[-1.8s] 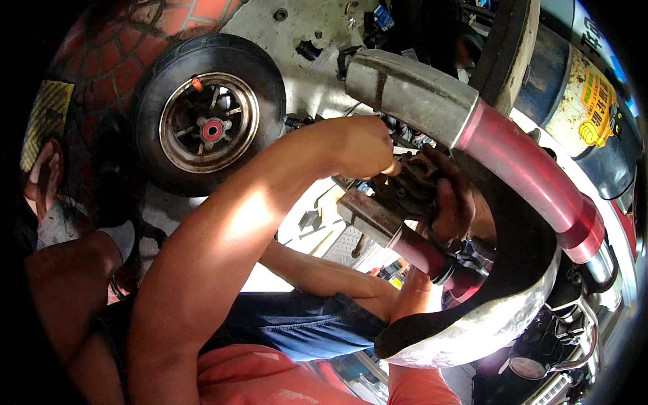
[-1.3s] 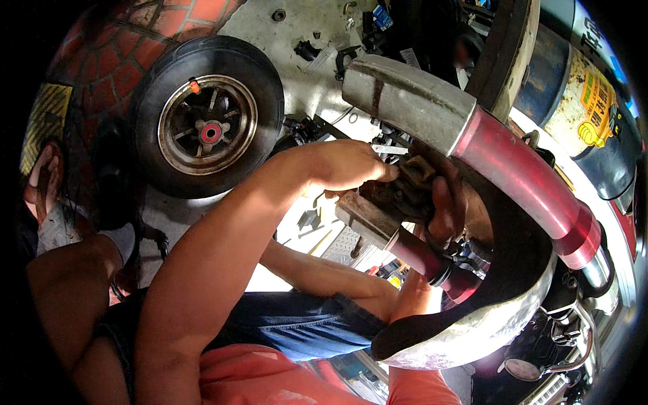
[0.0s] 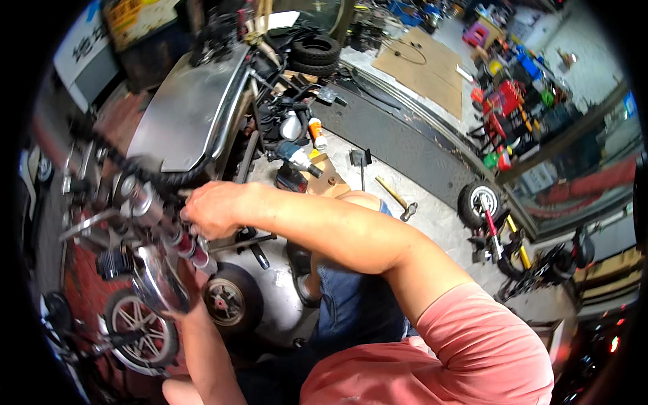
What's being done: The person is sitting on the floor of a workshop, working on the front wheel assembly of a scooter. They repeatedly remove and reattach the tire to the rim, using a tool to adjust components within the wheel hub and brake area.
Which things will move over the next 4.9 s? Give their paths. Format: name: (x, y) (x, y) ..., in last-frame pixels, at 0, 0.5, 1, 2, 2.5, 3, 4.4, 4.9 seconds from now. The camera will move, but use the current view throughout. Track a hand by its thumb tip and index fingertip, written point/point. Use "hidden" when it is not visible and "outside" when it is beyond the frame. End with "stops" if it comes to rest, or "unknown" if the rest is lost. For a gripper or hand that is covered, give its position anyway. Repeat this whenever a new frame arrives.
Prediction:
left hand: (193, 246)/(200, 249) (201, 236)/(207, 240) (212, 226)/(220, 229) (212, 231)/(226, 230) (210, 231)/(225, 228) (208, 234)/(222, 232) (204, 237)/(217, 234) (246, 240)/(259, 239)
right hand: (197, 232)/(197, 222) (220, 219)/(213, 200) (272, 166)/(269, 158) (214, 197)/(203, 186) (212, 197)/(198, 189) (211, 197)/(193, 193) (257, 244)/(247, 233) (259, 243)/(251, 228)

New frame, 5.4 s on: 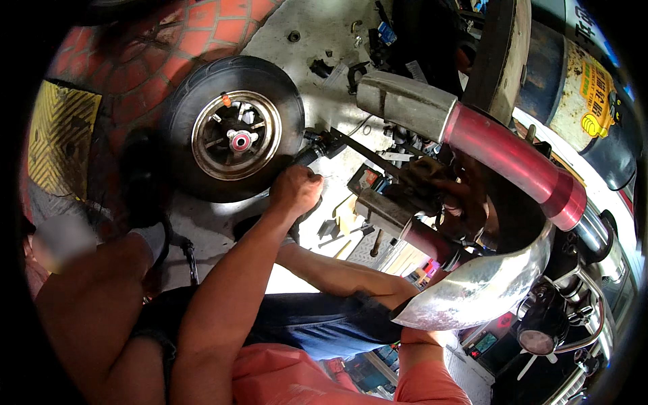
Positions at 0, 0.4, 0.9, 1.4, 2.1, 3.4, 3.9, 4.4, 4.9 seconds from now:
small scooter wheel with black tire: (234, 131) (234, 131) (234, 131) (234, 116) (230, 117) (308, 150) (337, 155) (290, 106) (294, 107)
left hand: (317, 177)/(308, 186) (287, 195)/(282, 192) (285, 175)/(271, 172) (231, 182)/(258, 146) (250, 126)/(239, 77) (243, 104)/(261, 114) (262, 96)/(277, 110) (280, 71)/(301, 89) (274, 65)/(295, 90)
right hand: (431, 250)/(437, 236) (447, 231)/(455, 224) (449, 253)/(452, 233) (452, 274)/(457, 244) (404, 284)/(405, 252) (294, 230)/(311, 180) (289, 232)/(333, 174) (320, 205)/(312, 193) (321, 211)/(328, 180)

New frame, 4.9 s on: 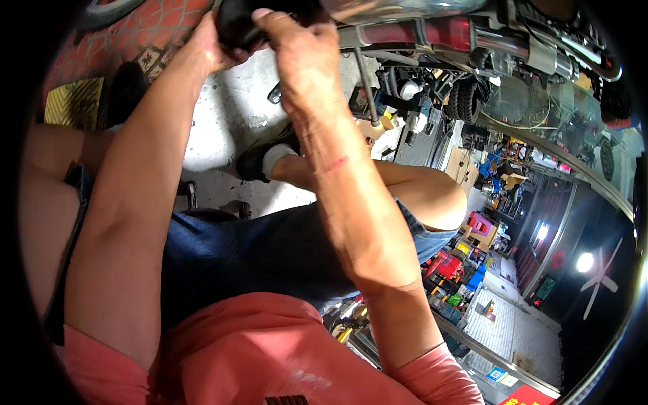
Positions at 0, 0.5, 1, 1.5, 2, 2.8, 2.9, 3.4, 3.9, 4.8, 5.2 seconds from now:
small scooter wheel with black tire: (253, 15) outside (303, 0) (307, 4) outside outside outside (316, 7) (238, 44) (232, 80) (232, 80)
left hand: (234, 3)/(257, 16) outside/(268, 13) (253, 3)/(268, 16) (256, 3)/(269, 17) outside outside/(267, 2) outside/(267, 2) (233, 3)/(255, 15) (188, 35)/(187, 36) (348, 28)/(360, 35) (358, 26)/(361, 35)
right hand: (262, 12)/(270, 8) (310, 27)/outside (312, 42)/(316, 11) (321, 36)/(319, 13) (336, 28)/(324, 6) (335, 30)/(329, 5) (336, 30)/(329, 5) (315, 75)/(312, 47) (256, 115)/(270, 95) (269, 152)/(267, 128) (270, 151)/(266, 116)

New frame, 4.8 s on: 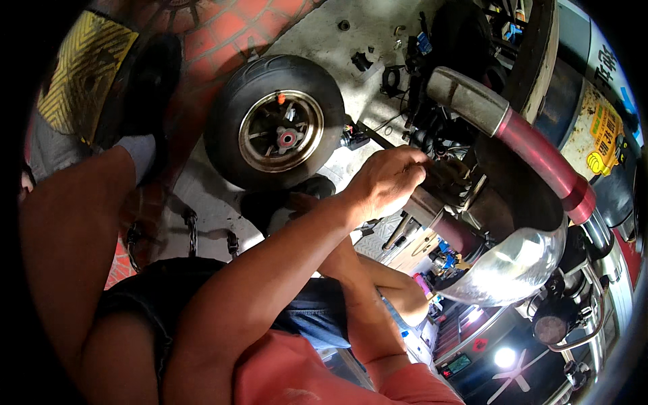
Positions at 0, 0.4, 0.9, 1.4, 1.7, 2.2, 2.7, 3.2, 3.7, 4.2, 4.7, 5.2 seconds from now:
thin screwdriver: hidden hidden hidden hidden hidden hidden hidden (337, 215) (353, 191) (409, 162) (420, 165) (425, 166)
left hand: (421, 170)/(423, 171) (430, 176)/(425, 175) (437, 169)/(426, 182) (441, 162)/(424, 176) (432, 155)/(418, 176) outside (345, 43)/(351, 55) (347, 192)/(344, 192) (344, 188)/(340, 187) (399, 155)/(408, 161) (401, 162)/(394, 163) (410, 162)/(401, 161)
right hand: (289, 237)/(293, 206) (290, 235)/(298, 195) (288, 238)/(295, 198) (287, 237)/(297, 204) (295, 224)/(300, 207) (257, 203)/(263, 200) (247, 198)/(252, 193) (335, 224)/(330, 224) (360, 199)/(346, 199) (292, 233)/(287, 220) stops

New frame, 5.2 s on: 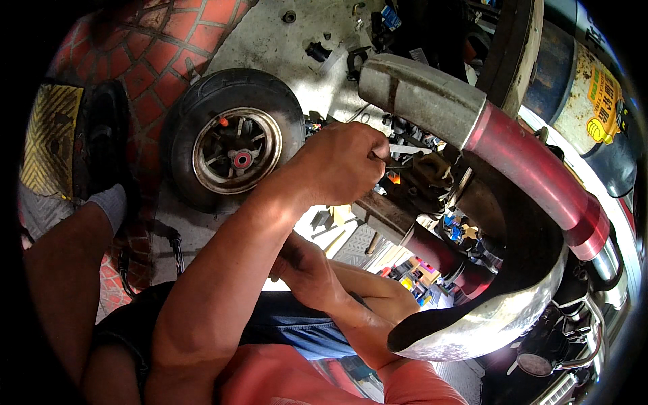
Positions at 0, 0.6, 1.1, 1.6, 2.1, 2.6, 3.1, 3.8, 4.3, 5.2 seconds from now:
thin screwdriver: (397, 166) (400, 166) (392, 167) (392, 167) (397, 170) (394, 169) (391, 166) (360, 143) hidden hidden
left hand: (377, 164)/(369, 163) (381, 164)/(382, 157) (375, 159)/(375, 154) (376, 162)/(374, 157) (383, 168)/(379, 161) (382, 170)/(378, 160) (378, 166)/(375, 157) (353, 141)/(349, 142) (273, 192)/(270, 198) (269, 196)/(271, 191)
right hand: (264, 256)/(262, 243) (266, 256)/(264, 241) (264, 254)/(262, 240) (265, 252)/(262, 238) (265, 254)/(263, 238) (265, 253)/(262, 238) (263, 251)/(262, 239) (263, 252)/(262, 235) (267, 263)/(266, 242) (261, 283)/(265, 267)

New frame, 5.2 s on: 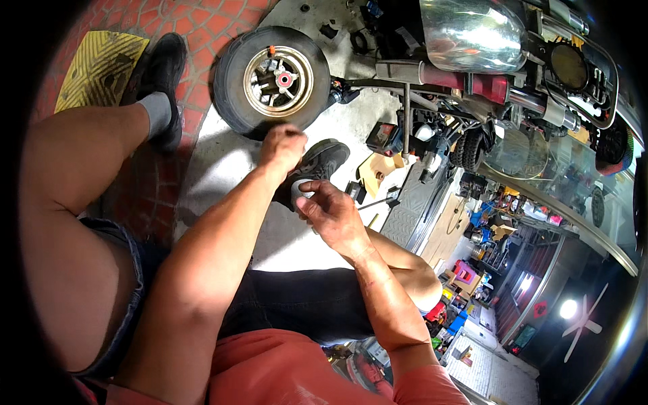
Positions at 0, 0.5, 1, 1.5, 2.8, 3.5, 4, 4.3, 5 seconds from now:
small scooter wheel with black tire: (273, 82) (273, 82) (273, 82) (273, 82) (323, 63) (327, 29) (351, 28) (358, 28) (321, 41)
left hand: (303, 139)/(304, 140) (379, 42)/(378, 42) (322, 106)/(325, 107) (270, 152)/(258, 155) (282, 34)/(256, 63) (278, 8)/(287, 24) (300, 8)/(310, 23) (307, 9)/(317, 27) (268, 25)/(270, 50)
right hand: (299, 201)/(303, 192) (292, 201)/(297, 188) (300, 190)/(306, 173) (309, 153)/(316, 143) (366, 48)/(341, 60) (332, 40)/(331, 28) (347, 44)/(356, 27) (356, 49)/(370, 30) (333, 48)/(332, 38)

